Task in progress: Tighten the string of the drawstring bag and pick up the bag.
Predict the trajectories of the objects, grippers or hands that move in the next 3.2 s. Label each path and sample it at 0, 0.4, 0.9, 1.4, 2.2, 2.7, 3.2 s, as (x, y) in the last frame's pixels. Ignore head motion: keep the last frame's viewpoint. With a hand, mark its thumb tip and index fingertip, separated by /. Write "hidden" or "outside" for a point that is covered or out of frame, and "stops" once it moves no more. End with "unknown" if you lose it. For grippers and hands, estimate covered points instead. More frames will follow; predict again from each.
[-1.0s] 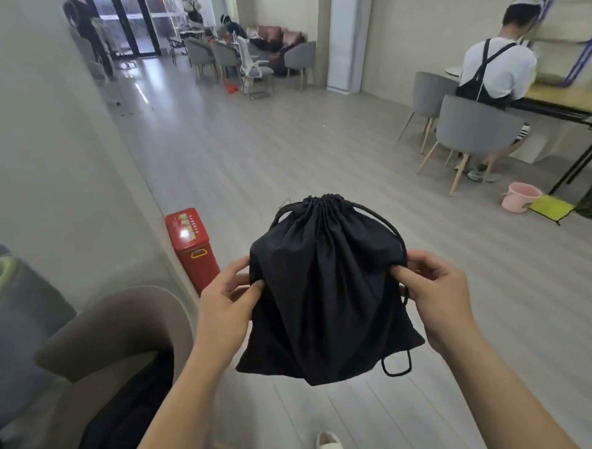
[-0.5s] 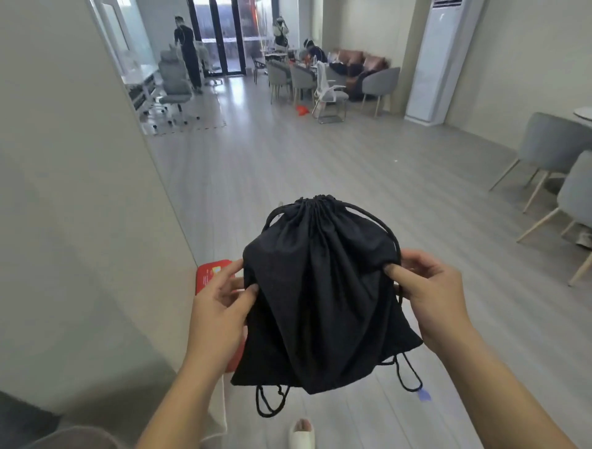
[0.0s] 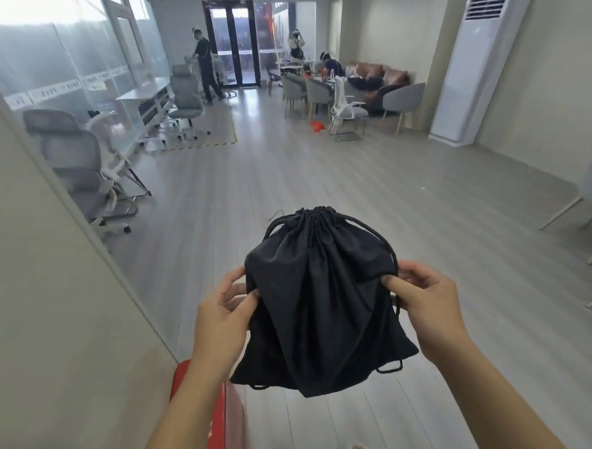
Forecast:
black drawstring bag: (322, 302) (268, 193) (184, 155) (85, 162) outside outside outside
left hand: (260, 289)/(257, 265) (230, 202)/(226, 185) (156, 165)/(150, 151) (58, 172)/(48, 164) outside outside outside
right hand: (382, 279)/(379, 269) (296, 179)/(294, 173) (202, 145)/(200, 138) (99, 152)/(94, 148) outside outside outside

